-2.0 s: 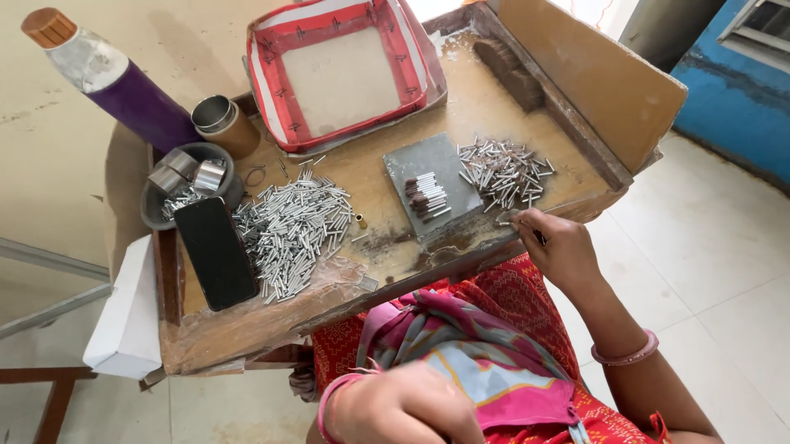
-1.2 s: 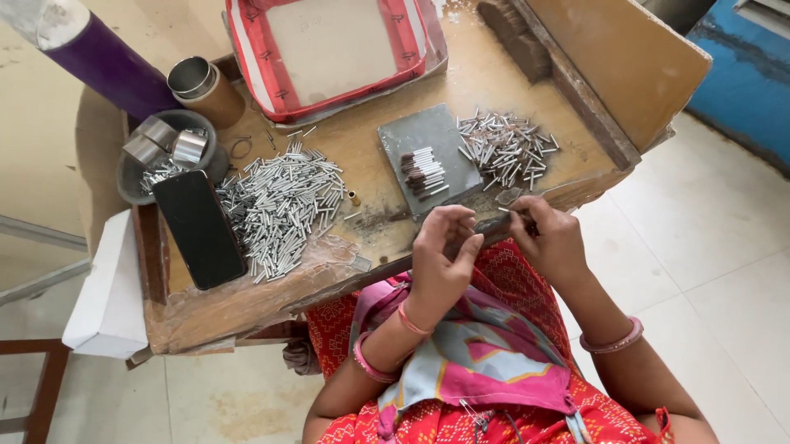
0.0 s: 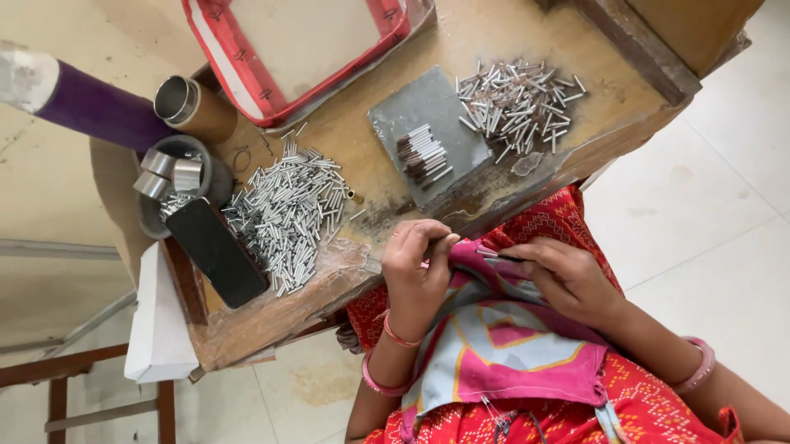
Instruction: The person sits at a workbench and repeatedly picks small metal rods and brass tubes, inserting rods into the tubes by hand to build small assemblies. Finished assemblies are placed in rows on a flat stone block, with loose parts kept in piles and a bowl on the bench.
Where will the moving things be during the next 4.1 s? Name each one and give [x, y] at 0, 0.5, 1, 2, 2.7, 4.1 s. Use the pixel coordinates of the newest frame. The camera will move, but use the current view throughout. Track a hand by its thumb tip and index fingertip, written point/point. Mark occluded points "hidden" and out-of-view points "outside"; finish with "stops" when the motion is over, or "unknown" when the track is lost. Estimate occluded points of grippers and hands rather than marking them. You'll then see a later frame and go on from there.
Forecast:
small silver metal tube: [488, 254] [478, 249] [474, 256] [491, 249] [498, 249] [503, 247]
tuft of dark brown bristles: hidden hidden [511, 264] [527, 259] [535, 256] [538, 254]
left hand: [453, 235]/[444, 235] [458, 240]/[454, 240] [459, 245]/[457, 244] [479, 242]/[479, 241] [490, 249]/[489, 241] [499, 243]/[495, 238]
right hand: [529, 267]/[509, 248] [523, 268]/[491, 238] [504, 271]/[484, 260] [502, 257]/[507, 249] [511, 257]/[515, 258] [512, 249]/[514, 245]

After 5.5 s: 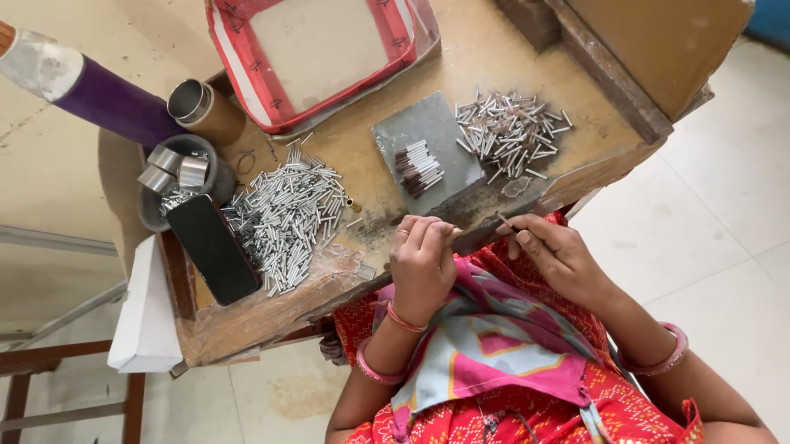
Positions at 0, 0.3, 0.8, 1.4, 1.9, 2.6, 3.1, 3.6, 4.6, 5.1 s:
small silver metal tube: [504, 220] [478, 242] [473, 250] [490, 264] [490, 265] [491, 268] [465, 223] [439, 179] stops
small silver metal tube: hidden hidden hidden [521, 176] [521, 176] [521, 176] [528, 180] [513, 183] [484, 248] [467, 260]
tuft of dark brown bristles: hidden hidden hidden [524, 276] [523, 280] [526, 279] hidden hidden [524, 255] [523, 262]
left hand: [452, 229]/[448, 228] [463, 233]/[459, 233] [461, 239]/[460, 239] [478, 263]/[483, 256] [486, 267]/[487, 261] [485, 263]/[480, 260] [434, 188]/[423, 176] [438, 215]/[438, 204] [415, 245]/[406, 249] [453, 250]/[449, 250]
right hand: [518, 236]/[503, 229] [504, 254]/[489, 237] [491, 260]/[477, 233] [497, 271]/[503, 267] [498, 272]/[500, 269] [500, 273]/[502, 270] [540, 189]/[544, 182] [526, 192]/[540, 190] [499, 253]/[497, 247] [494, 270]/[474, 252]

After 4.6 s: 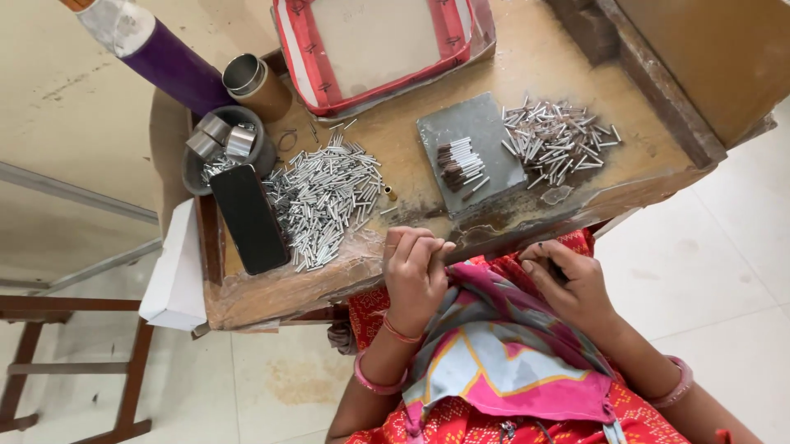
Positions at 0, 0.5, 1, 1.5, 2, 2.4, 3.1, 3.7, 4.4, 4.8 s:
small silver metal tube: [518, 257] [502, 266] [503, 278] [519, 277] [515, 273] [508, 280] [516, 288] [478, 184] hidden hidden
small silver metal tube: hidden hidden hidden hidden hidden hidden hidden hidden [613, 149] [606, 164]
tuft of dark brown bristles: [555, 270] [553, 277] [551, 284] [549, 292] [548, 287] [541, 304] [546, 298] [659, 177] hidden hidden
left hand: [450, 245]/[441, 247] [487, 255]/[482, 254] [493, 267]/[487, 267] [513, 281]/[516, 275] [504, 268]/[503, 264] [499, 272]/[500, 271] [509, 275]/[506, 276] [473, 188]/[466, 188] [513, 215]/[513, 210] [535, 227]/[537, 219]
right hand: [530, 265]/[528, 259] [523, 281]/[505, 260] [520, 287]/[504, 258] [517, 286]/[520, 277] [523, 281]/[527, 274] [517, 298]/[520, 294] [523, 291]/[524, 284] [636, 164]/[643, 149] [612, 164]/[621, 155] [613, 172]/[622, 167]

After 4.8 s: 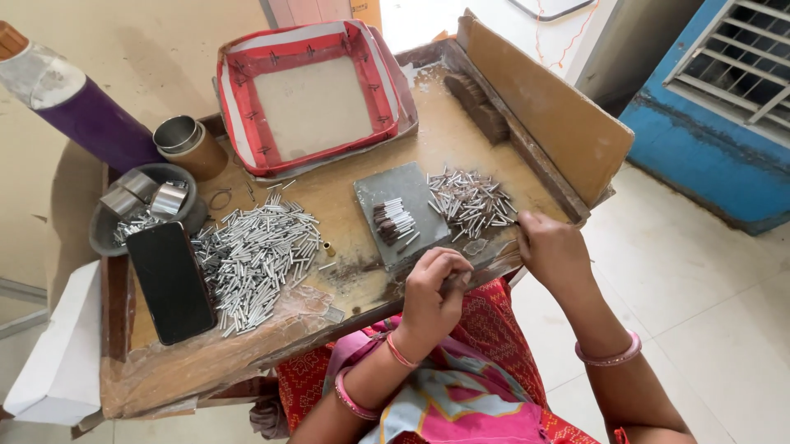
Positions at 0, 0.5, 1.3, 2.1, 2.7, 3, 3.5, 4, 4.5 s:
small silver metal tube: [512, 221] [507, 208] [481, 222] [471, 267] [465, 277] [466, 284] [466, 292] [478, 305] [480, 313]
tuft of dark brown bristles: hidden [523, 216] [495, 235] hidden hidden hidden [508, 316] [505, 321] hidden
left hand: [464, 275]/[466, 268] [480, 230]/[480, 219] [473, 220]/[472, 215] [456, 258]/[456, 258] [457, 268]/[455, 268] [461, 274]/[457, 274] [460, 293]/[461, 287] [469, 301]/[470, 300] [473, 307]/[473, 303]
right hand: [518, 227]/[524, 222] [510, 214]/[518, 211] [480, 228]/[486, 214] [489, 282]/[476, 260] [491, 291]/[476, 272] [479, 297]/[475, 292] [484, 312]/[481, 301] [484, 312]/[488, 306] [486, 314]/[485, 309]

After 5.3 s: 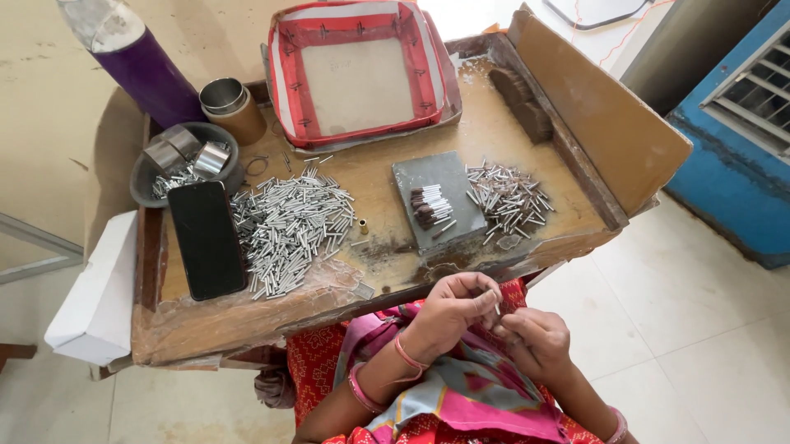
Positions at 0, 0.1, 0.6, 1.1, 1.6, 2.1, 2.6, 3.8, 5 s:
small silver metal tube: [496, 306] [494, 307] [508, 314] [505, 325] [505, 323] [501, 327] [500, 315] [494, 314] [515, 316]
tuft of dark brown bristles: hidden hidden [531, 335] [528, 342] [527, 340] [532, 343] [523, 330] [517, 324] [541, 329]
left hand: [492, 296]/[495, 296] [489, 295]/[492, 295] [505, 316]/[509, 310] [500, 311]/[497, 314] [504, 317]/[501, 312] [496, 311]/[495, 314] [493, 304]/[492, 304] [494, 304]/[491, 303] [515, 319]/[513, 310]
right hand: [499, 328]/[504, 325] [495, 334]/[500, 332] [510, 323]/[511, 318] [508, 330]/[511, 326] [505, 326]/[510, 324] [506, 335]/[511, 330] [501, 322]/[499, 321] [494, 323]/[494, 320] [521, 322]/[517, 321]

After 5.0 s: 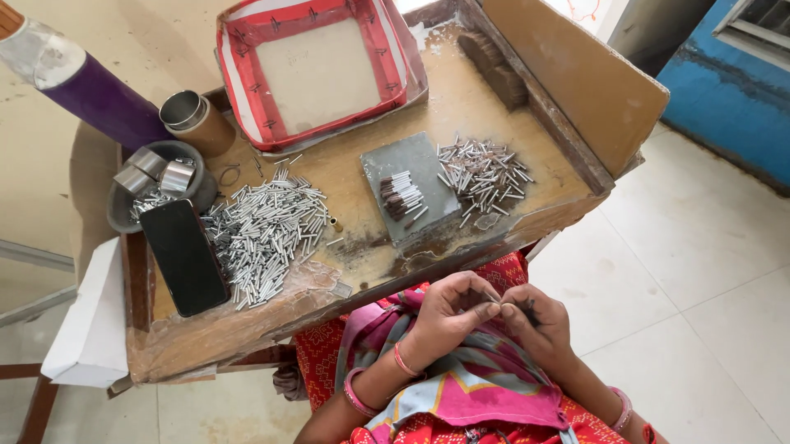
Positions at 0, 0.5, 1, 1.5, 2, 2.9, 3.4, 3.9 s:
small silver metal tube: [499, 303] [489, 302] [493, 298] [491, 295] [486, 291] [482, 296] [486, 294] [485, 304]
tuft of dark brown bristles: [528, 313] [521, 325] [519, 318] [512, 311] [505, 307] [503, 313] [513, 314] [513, 318]
left hand: [496, 308]/[494, 299] [487, 300]/[484, 297] [491, 303]/[479, 298] [486, 295]/[478, 290] [480, 290]/[475, 287] [474, 286]/[474, 284] [480, 294]/[477, 291] [482, 296]/[477, 293]
right hand: [507, 308]/[504, 307] [498, 319]/[499, 316] [496, 311]/[493, 306] [490, 305]/[488, 302] [485, 301]/[484, 304] [480, 310]/[485, 309] [488, 311]/[489, 301] [492, 311]/[488, 307]

